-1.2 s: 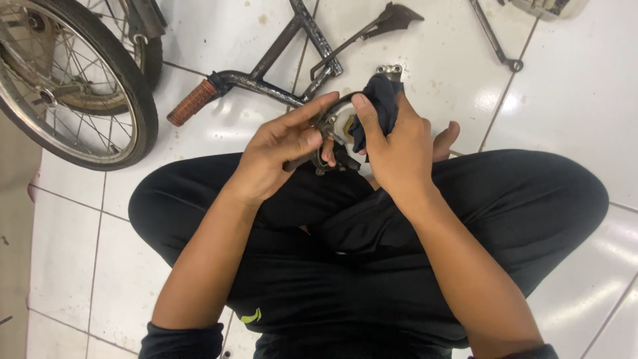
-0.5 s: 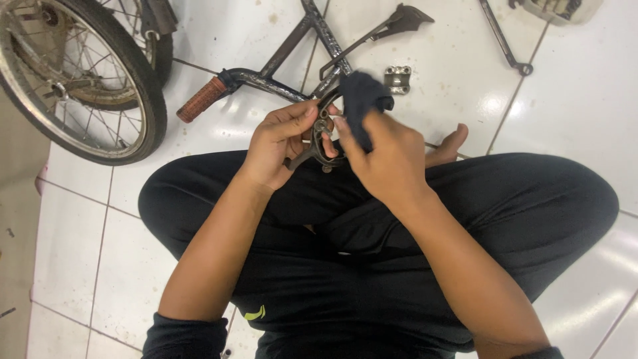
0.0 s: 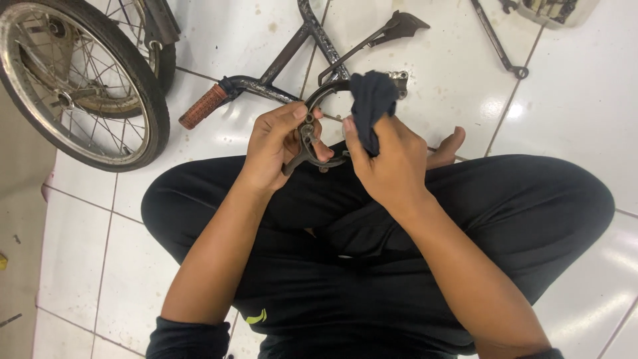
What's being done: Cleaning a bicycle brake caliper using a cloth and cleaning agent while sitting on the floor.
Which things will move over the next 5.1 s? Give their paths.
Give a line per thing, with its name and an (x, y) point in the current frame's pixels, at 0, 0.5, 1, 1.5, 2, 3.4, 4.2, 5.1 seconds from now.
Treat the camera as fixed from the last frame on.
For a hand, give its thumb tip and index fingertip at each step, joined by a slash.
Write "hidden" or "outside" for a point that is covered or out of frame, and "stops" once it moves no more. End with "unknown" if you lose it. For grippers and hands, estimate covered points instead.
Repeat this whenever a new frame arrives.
dark metal brake caliper: (308, 132) (301, 141) (301, 138) (302, 137) (298, 134) (306, 141) (308, 146) (298, 136)
dark blue cloth: (372, 104) (359, 115) (354, 115) (357, 114) (356, 114) (350, 125) (344, 129) (375, 111)
left hand: (300, 108)/(318, 114) (300, 113)/(308, 123) (295, 109)/(314, 116) (295, 108)/(318, 113) (286, 105)/(311, 112) (302, 114)/(319, 127) (307, 117)/(323, 134) (286, 109)/(314, 112)
right hand: (348, 119)/(354, 133) (333, 140)/(342, 148) (333, 148)/(346, 141) (337, 140)/(350, 135) (336, 133)/(354, 145) (327, 149)/(354, 163) (339, 143)/(353, 154) (364, 141)/(369, 134)

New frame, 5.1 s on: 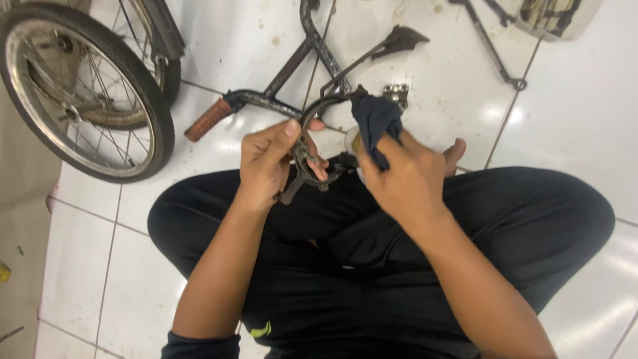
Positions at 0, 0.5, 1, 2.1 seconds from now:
dark metal brake caliper: (302, 147) (318, 140) (315, 147) (317, 158)
dark blue cloth: (377, 122) (366, 133) (345, 134) (344, 142)
left hand: (290, 121)/(317, 124) (310, 128)/(333, 127) (306, 123)/(327, 122) (311, 129)/(330, 137)
right hand: (366, 151)/(372, 144) (347, 162)/(364, 160) (334, 162)/(351, 158) (351, 152)/(357, 158)

